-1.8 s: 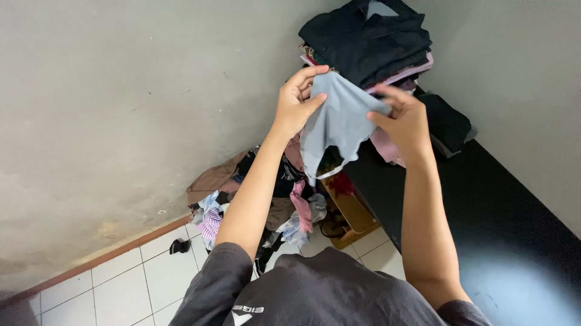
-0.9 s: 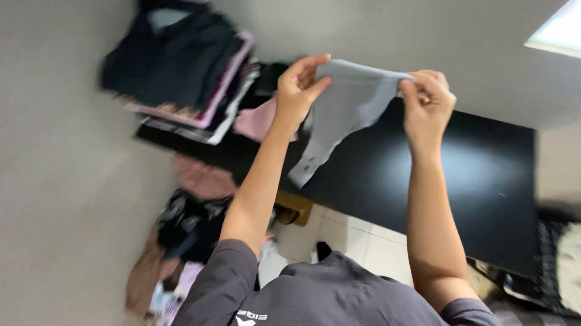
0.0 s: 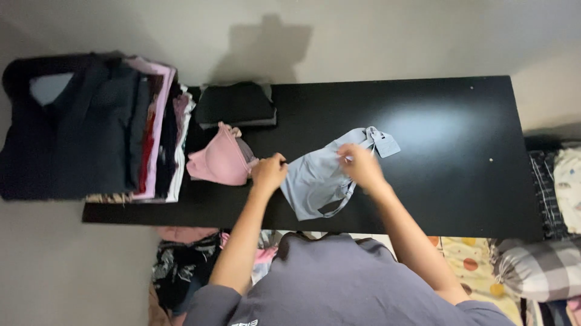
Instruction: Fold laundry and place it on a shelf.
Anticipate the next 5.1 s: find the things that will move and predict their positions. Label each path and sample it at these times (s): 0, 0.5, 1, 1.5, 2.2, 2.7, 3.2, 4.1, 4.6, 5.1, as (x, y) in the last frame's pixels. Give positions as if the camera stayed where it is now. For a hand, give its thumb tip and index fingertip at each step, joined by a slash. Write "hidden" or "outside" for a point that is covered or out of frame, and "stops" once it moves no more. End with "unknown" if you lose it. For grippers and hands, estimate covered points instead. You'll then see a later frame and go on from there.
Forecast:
light blue bra: (322, 177) (356, 171) (353, 158) (334, 165) (336, 160) (340, 163) (338, 163) (342, 168) (344, 166) (346, 159)
left hand: (286, 165)/(283, 160) (374, 148)/(373, 134) (353, 135)/(352, 135) (313, 139)/(314, 137) (339, 140)/(338, 137) (344, 144)/(346, 139) (354, 132)/(344, 119) (362, 125)/(365, 113) (371, 129)/(368, 119) (355, 123)/(353, 121)
right hand: (340, 161)/(340, 154) (386, 153)/(390, 151) (401, 126)/(398, 129) (385, 138)/(385, 141) (386, 146)/(403, 127) (404, 128)/(406, 124) (397, 117)/(398, 114) (369, 128)/(369, 125) (383, 124)/(381, 126) (395, 126)/(393, 130)

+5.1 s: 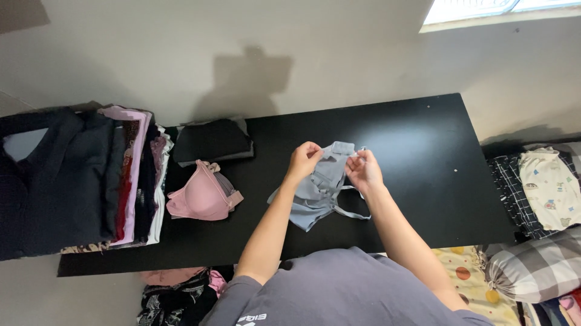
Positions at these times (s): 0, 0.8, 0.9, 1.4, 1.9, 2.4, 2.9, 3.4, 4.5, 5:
light blue bra: (318, 187) (323, 186) (323, 184) (330, 172) (310, 184) (313, 182) (313, 191) (306, 187) (322, 183) (325, 184)
left hand: (322, 151)/(320, 150) (333, 155)/(333, 152) (330, 150)/(330, 149) (340, 192)/(336, 189) (289, 214)/(290, 212) (286, 189)/(282, 177) (292, 191)/(291, 181) (309, 220)/(297, 202) (313, 217)/(298, 219) (322, 220)/(315, 222)
right hand: (360, 152)/(358, 156) (366, 150)/(367, 156) (367, 153)/(371, 157) (358, 167)/(341, 154) (339, 182)/(342, 168) (380, 153)/(390, 142) (309, 199)/(295, 178) (330, 180)/(325, 169) (364, 152)/(366, 142) (364, 139)/(363, 142)

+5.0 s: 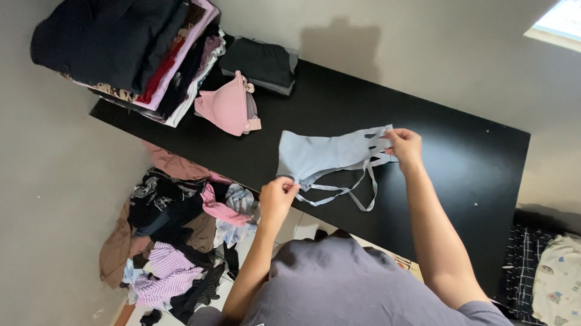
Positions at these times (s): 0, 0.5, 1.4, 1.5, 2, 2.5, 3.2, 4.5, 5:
light blue bra: (322, 155) (325, 153) (325, 152) (325, 151) (327, 148) (327, 139) (337, 143) (339, 148) (342, 150)
left hand: (299, 185)/(293, 184) (308, 182)/(301, 183) (294, 132)/(290, 124) (292, 135)/(290, 128) (290, 133)/(287, 129) (290, 117)/(288, 113) (293, 151)/(293, 150) (343, 170)/(345, 166) (340, 167)/(343, 164)
right hand: (386, 131)/(384, 134) (397, 136)/(397, 142) (391, 143)/(404, 131) (393, 140)/(404, 134) (400, 141)/(406, 143) (403, 142)/(411, 140) (426, 152)/(428, 150) (405, 167)/(424, 166) (410, 165)/(422, 164)

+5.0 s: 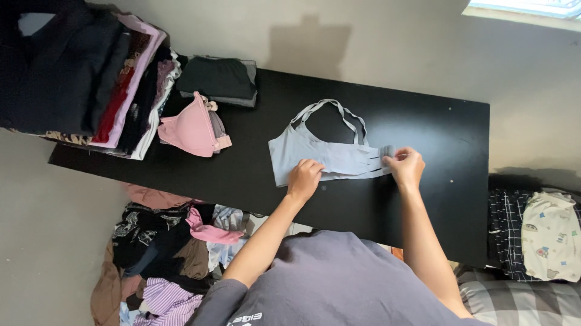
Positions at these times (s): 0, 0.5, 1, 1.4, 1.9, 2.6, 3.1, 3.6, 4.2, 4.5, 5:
light blue bra: (320, 156) (329, 155) (331, 162) (330, 166) (329, 163) (331, 164) (314, 168) (299, 169) (300, 166) stops
left hand: (321, 172)/(323, 169) (325, 172)/(327, 168) (304, 129)/(298, 121) (308, 140)/(305, 130) (308, 135)/(298, 125) (343, 187)/(341, 162) (300, 164)/(306, 163) (289, 176)/(279, 167) (284, 182)/(283, 171) (286, 182)/(288, 173) (293, 178)/(287, 173)
right hand: (385, 158)/(396, 156) (413, 153)/(421, 148) (372, 156)/(372, 147) (355, 163)/(356, 154) (360, 158)/(358, 156) (386, 171)/(403, 162) (339, 157)/(350, 143) (309, 169)/(310, 158) (299, 187)/(310, 181) (305, 177)/(308, 175) (312, 192)/(310, 184)

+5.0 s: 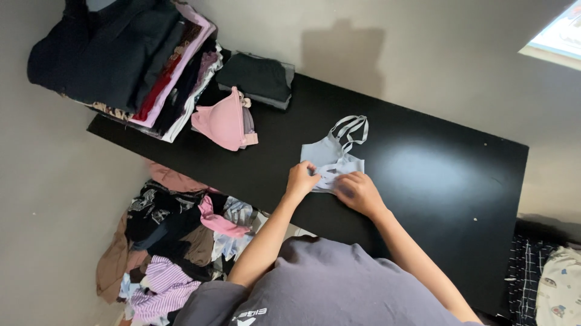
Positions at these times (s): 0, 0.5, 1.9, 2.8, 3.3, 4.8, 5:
light blue bra: (330, 161) (332, 171) (324, 167) (277, 173) (234, 154) (219, 151) (224, 153)
left hand: (320, 175)/(314, 168) (328, 188)/(328, 179) (346, 201)/(335, 168) (261, 185)/(272, 170) (213, 168)/(221, 154) (215, 167)/(209, 146) (222, 168)/(215, 148)
right hand: (337, 193)/(337, 185) (352, 130)/(374, 122) (348, 177)/(356, 183) (292, 180)/(277, 180) (243, 162)/(250, 142) (214, 158)/(213, 141) (220, 158)/(216, 143)

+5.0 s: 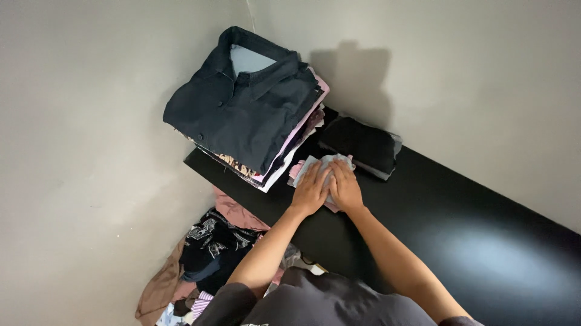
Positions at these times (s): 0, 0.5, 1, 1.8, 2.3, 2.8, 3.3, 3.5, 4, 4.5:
light blue bra: (325, 172) (343, 171) (347, 179) (339, 171) (339, 171) (339, 171) hidden hidden hidden hidden
brown garment: (160, 288) (160, 288) (160, 288) (160, 288) (160, 288) (160, 288) (160, 288) (160, 288) (120, 262) outside
left hand: (328, 185)/(328, 166) (336, 203)/(329, 163) (317, 184)/(344, 181) (312, 227)/(314, 206) (224, 312)/(209, 296) outside outside/(103, 314) (123, 320)/(109, 309) (148, 316)/(138, 305) (125, 286)/(75, 288)
right hand: (332, 176)/(331, 162) (341, 202)/(369, 173) (352, 211)/(369, 190) (328, 224)/(330, 211) (256, 278)/(243, 265) (218, 298)/(202, 283) (174, 271)/(161, 256) (176, 265)/(168, 251) (162, 243)/(164, 234) (81, 247)/(66, 241)

